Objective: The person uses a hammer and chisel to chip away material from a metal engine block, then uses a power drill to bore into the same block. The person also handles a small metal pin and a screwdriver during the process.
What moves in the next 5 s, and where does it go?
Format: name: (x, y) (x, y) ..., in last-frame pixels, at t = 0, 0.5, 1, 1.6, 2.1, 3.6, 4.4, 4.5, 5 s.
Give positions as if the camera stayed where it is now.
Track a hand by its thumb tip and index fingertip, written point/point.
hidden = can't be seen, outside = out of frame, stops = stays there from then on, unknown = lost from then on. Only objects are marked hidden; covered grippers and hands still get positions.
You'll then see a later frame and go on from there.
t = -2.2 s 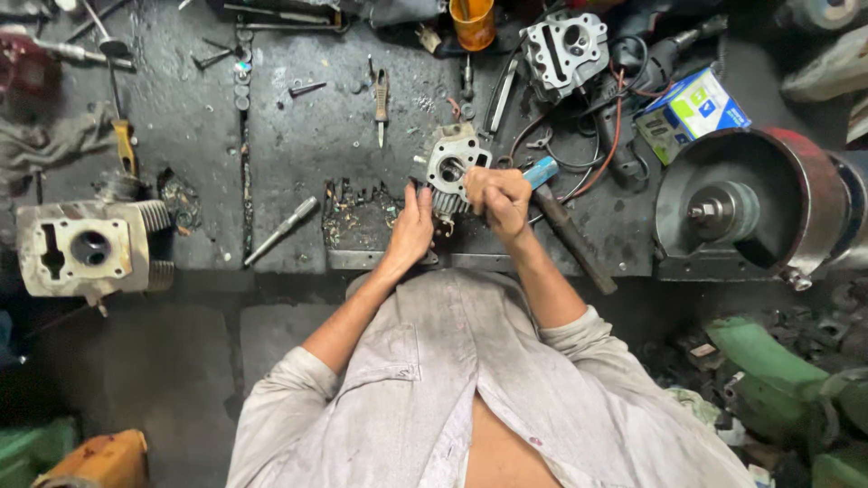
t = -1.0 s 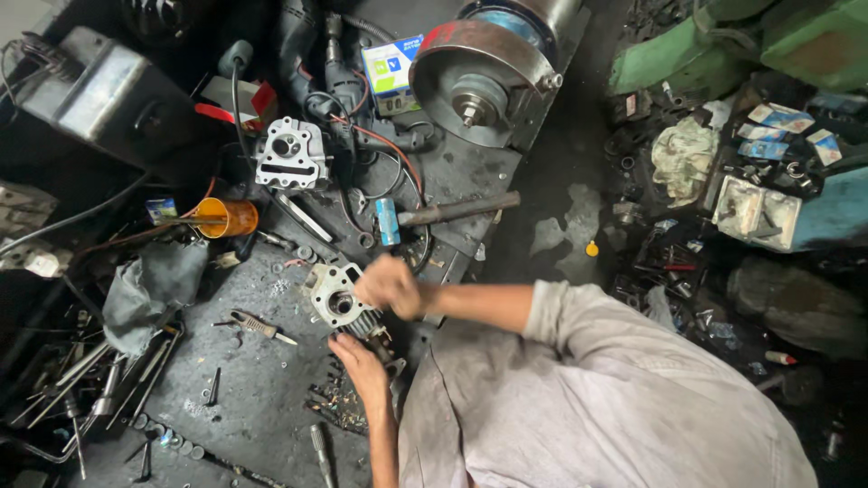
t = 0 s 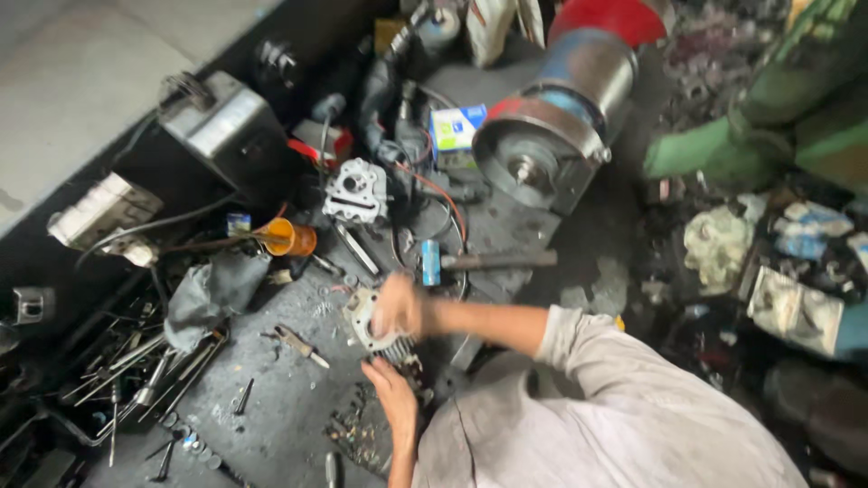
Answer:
small finned metal cylinder head with intake pipe: (380, 325) (389, 331) (391, 312) (407, 334) (411, 327) (411, 328) (412, 324) (408, 338) (408, 358)
green-handled screwdriver: hidden hidden (423, 356) (410, 329) (378, 357) hidden hidden hidden hidden
left hand: (383, 359)/(368, 354) (380, 353)/(364, 346) (381, 353)/(365, 349) (393, 372)/(380, 363) (402, 372)/(385, 361) stops
right hand: (385, 308)/(391, 320) (305, 377)/(328, 362) (404, 368)/(423, 359) (411, 326)/(428, 336) (376, 417)/(390, 400) (396, 370)/(407, 370) (399, 386)/(419, 384) (397, 334)/(417, 346) (349, 319)/(365, 333)

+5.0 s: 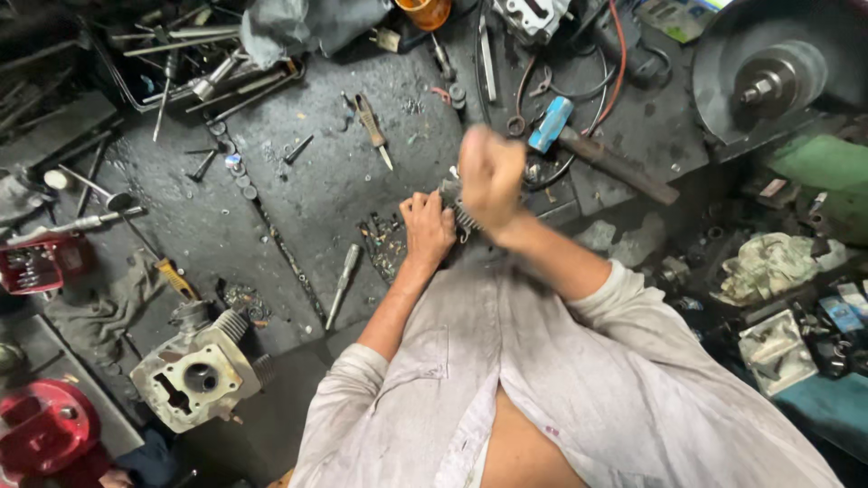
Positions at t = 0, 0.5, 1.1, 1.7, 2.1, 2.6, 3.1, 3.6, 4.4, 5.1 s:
small finned metal cylinder head with intake pipe: (465, 203) (500, 176) (490, 177) (481, 175) (486, 177) (465, 186) (509, 190) (510, 174) (524, 175) (511, 176)
green-handled screwdriver: hidden hidden hidden (428, 152) (418, 168) (518, 190) (612, 210) (647, 177) (597, 214) (565, 202)
left hand: (455, 210)/(445, 192) (455, 208)/(445, 190) (446, 208)/(440, 200) (450, 209)/(442, 186) (461, 208)/(446, 180) (443, 186)/(436, 164) (529, 217)/(524, 139) (522, 211)/(498, 131) (534, 213)/(494, 144) (524, 218)/(466, 147)
right hand: (463, 135)/(466, 159) (447, 113)/(452, 132) (434, 113)/(440, 130) (411, 130)/(420, 147) (406, 145)/(422, 167) (496, 197)/(503, 206) (632, 189)/(621, 204) (687, 208)/(702, 175) (708, 263)/(667, 245) (676, 219)/(645, 213)

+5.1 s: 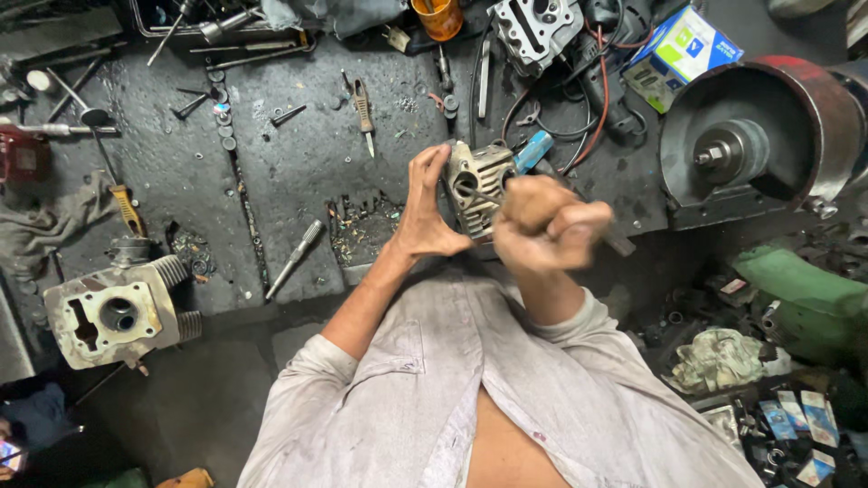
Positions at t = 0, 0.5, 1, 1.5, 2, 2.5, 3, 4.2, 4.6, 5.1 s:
small finned metal cylinder head with intake pipe: (479, 187) (478, 187) (476, 193) (488, 181) (497, 179) (485, 173) (487, 170) (495, 178) (492, 180) (486, 178)
green-handled screwdriver: (513, 206) (526, 212) (498, 207) (501, 224) (531, 223) (485, 212) (488, 202) (503, 206) (501, 204) hidden
left hand: (485, 233)/(441, 146) (483, 233)/(453, 150) (482, 235)/(459, 154) (498, 230)/(466, 156) (507, 225)/(466, 147) (491, 219)/(448, 147) (500, 215)/(452, 143) (502, 228)/(470, 152) (501, 230)/(470, 151) (487, 231)/(473, 152)
right hand: (606, 239)/(582, 232) (644, 249)/(602, 234) (567, 225)/(563, 222) (503, 218)/(535, 236) (601, 311)/(581, 278) (514, 278)/(510, 252) (567, 312)/(541, 279) (583, 298)/(545, 273) (508, 230)/(515, 238) (532, 228)/(507, 224)

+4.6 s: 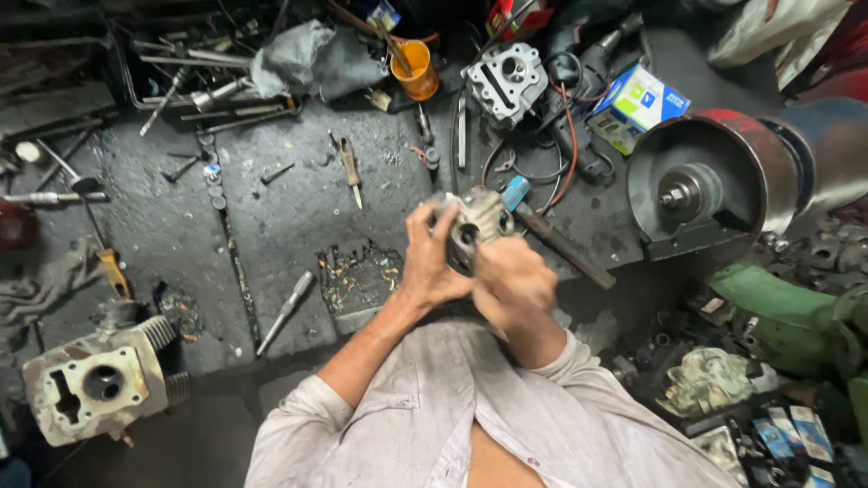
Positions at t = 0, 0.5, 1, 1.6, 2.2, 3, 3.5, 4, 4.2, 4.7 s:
small finned metal cylinder head with intake pipe: (475, 228) (470, 227) (429, 229) (429, 240) (432, 242) (432, 243) (445, 241) (401, 239) (369, 234) (379, 234)
green-handled screwdriver: (486, 258) hidden hidden (514, 258) (485, 246) (478, 235) (501, 214) (465, 248) (492, 256) (505, 227)
left hand: (487, 274)/(453, 203) (474, 275)/(456, 204) (444, 267)/(415, 195) (447, 273)/(411, 211) (449, 273)/(410, 211) (448, 260)/(414, 212) (453, 258)/(432, 213) (395, 242)/(378, 203) (339, 231)/(329, 194) (323, 227)/(323, 202)
right hand: (494, 282)/(501, 289) (516, 278)/(493, 273) (509, 220)/(489, 230) (613, 312)/(571, 284) (612, 262)/(562, 263) (555, 214)/(521, 232) (588, 179)/(565, 212) (532, 279)/(527, 282) (565, 286)/(555, 292) (579, 224)/(558, 250)

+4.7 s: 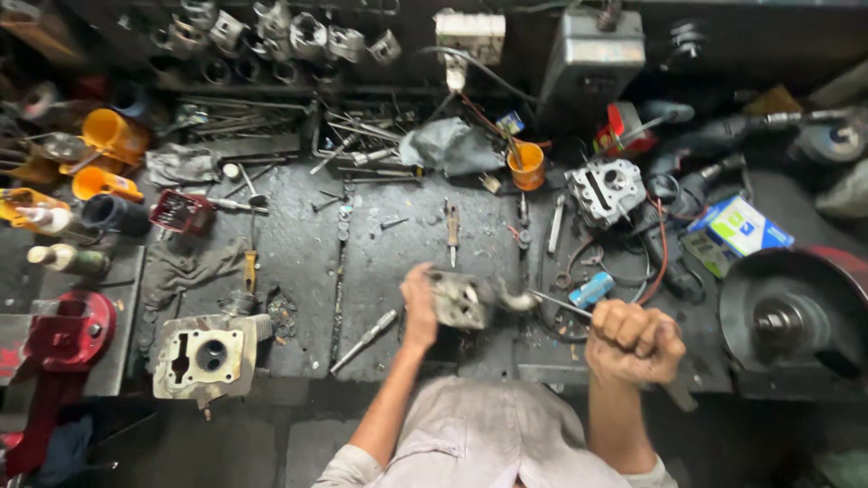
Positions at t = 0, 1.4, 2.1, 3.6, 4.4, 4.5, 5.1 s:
small finned metal cylinder head with intake pipe: (464, 300) (477, 265) (479, 261) (495, 271) (498, 279) stops
green-handled screwdriver: (591, 316) (457, 182) (476, 199) (555, 219) (534, 262) stops
left hand: (419, 281)/(423, 261) (517, 297)/(472, 253) (510, 300)/(467, 257) (543, 342)/(552, 323) (530, 365)/(551, 350) (529, 366)/(551, 352) (523, 364)/(539, 353)
right hand: (669, 329)/(642, 351) (507, 246)/(523, 275) (516, 277)/(532, 296) (557, 242)/(555, 257) (543, 279)/(540, 263) (543, 284)/(536, 275) (542, 316)/(538, 314)

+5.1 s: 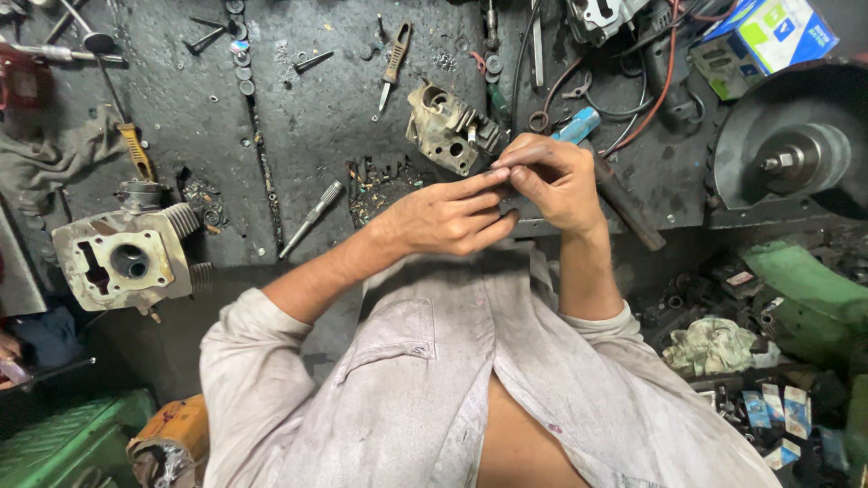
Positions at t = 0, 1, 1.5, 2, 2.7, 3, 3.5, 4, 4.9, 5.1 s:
left hand: (488, 227)/(506, 214) (493, 277)/(518, 260) (495, 280)/(518, 264) (493, 282)/(518, 266) (502, 284)/(523, 271) (498, 281)/(523, 268) (502, 280)/(521, 270) (487, 270)/(497, 256) (483, 263)/(473, 244) (466, 192)/(448, 189)
right hand: (510, 170)/(506, 166) (532, 257)/(535, 248) (526, 256)/(540, 248) (534, 258)/(549, 253) (535, 268)/(551, 251) (522, 257)/(544, 247) (526, 264)/(533, 265) (565, 219)/(562, 169) (500, 137)/(503, 115) (515, 138)/(516, 121)

